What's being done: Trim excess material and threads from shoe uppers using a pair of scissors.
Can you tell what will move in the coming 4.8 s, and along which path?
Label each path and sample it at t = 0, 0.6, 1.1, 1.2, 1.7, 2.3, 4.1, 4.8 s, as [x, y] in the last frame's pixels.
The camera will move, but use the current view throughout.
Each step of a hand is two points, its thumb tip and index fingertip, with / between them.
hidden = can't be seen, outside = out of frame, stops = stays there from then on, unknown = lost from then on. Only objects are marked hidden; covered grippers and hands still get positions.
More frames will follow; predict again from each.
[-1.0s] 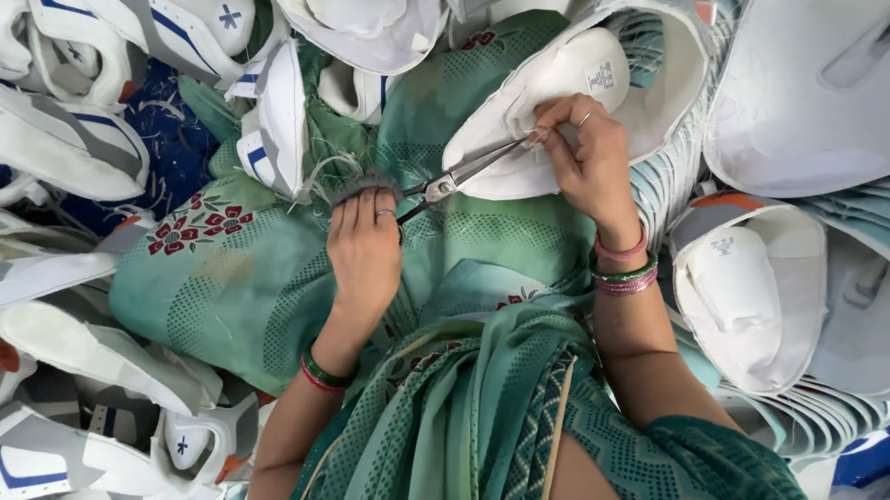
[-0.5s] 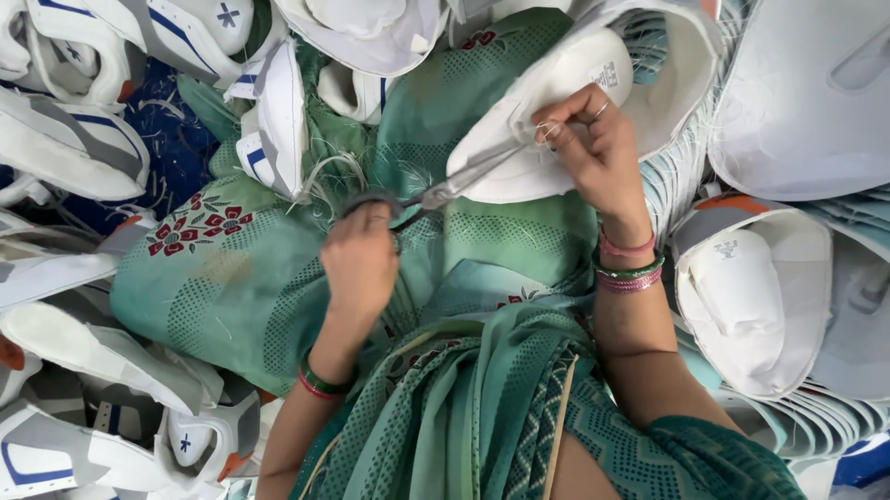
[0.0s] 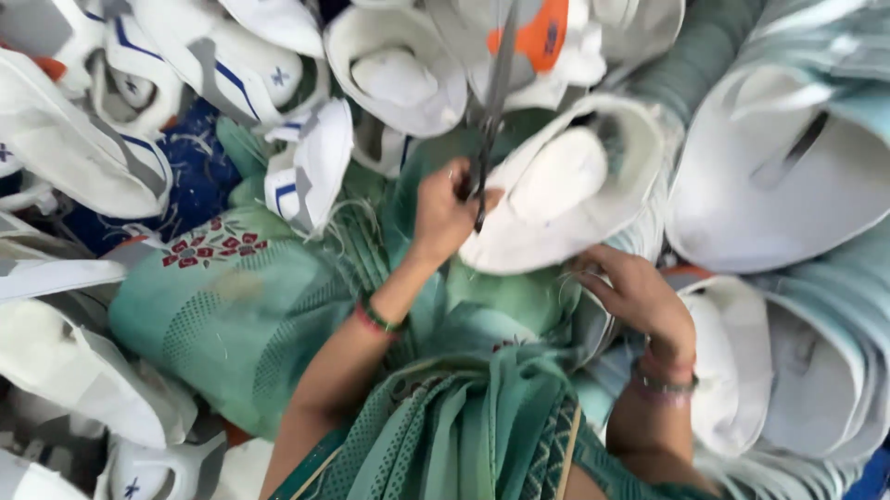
metal scissors with dark wrapped handles: [491, 122] [233, 238] [371, 255] [360, 266] [353, 264] [279, 210] [217, 285] [232, 304]
white and grey shoe upper with orange heel: [563, 181] [377, 107] [383, 68] [401, 45] [411, 43] [372, 64] [281, 216] [331, 79]
left hand: [498, 190]/[473, 178] [310, 264]/[261, 242] [339, 305]/[323, 274] [341, 300]/[328, 268] [334, 306]/[310, 268] [352, 241]/[325, 238] [292, 275]/[263, 258] [305, 339]/[252, 311]
right hand: [571, 294]/[565, 286] [466, 106]/[432, 74] [493, 72]/[459, 28] [505, 61]/[468, 22] [523, 56]/[467, 11] [483, 101]/[408, 52] [350, 201]/[325, 144] [396, 180]/[389, 127]

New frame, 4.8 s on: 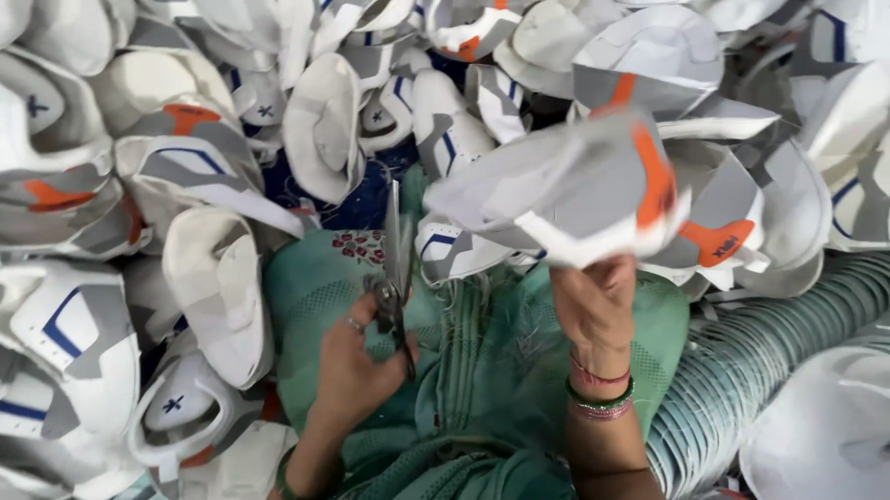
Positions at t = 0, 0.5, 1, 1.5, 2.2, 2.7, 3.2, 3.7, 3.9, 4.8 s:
metal scissors with dark wrapped handles: [394, 282] [436, 294] [431, 299] [418, 304] [407, 290] [413, 293] [412, 300] [399, 306] [361, 274] [398, 275]
white and grey shoe upper with orange heel: [567, 190] [553, 215] [564, 213] [564, 214] [562, 220] [555, 226] [569, 218] [545, 261] [551, 288] [546, 220]
left hand: [419, 338]/[403, 294] [399, 346]/[393, 310] [381, 341]/[378, 302] [368, 343]/[366, 305] [347, 322]/[348, 286] [348, 315]/[353, 290] [357, 322]/[357, 290] [363, 323]/[362, 302] [416, 326]/[394, 287] [438, 314]/[420, 296]
right hand: [565, 269]/[583, 235] [567, 274]/[575, 234] [557, 278]/[577, 229] [557, 283]/[573, 236] [563, 279]/[580, 223] [555, 287]/[570, 222] [563, 292]/[579, 228] [647, 245]/[628, 201] [685, 220]/[626, 199] [644, 257]/[550, 232]

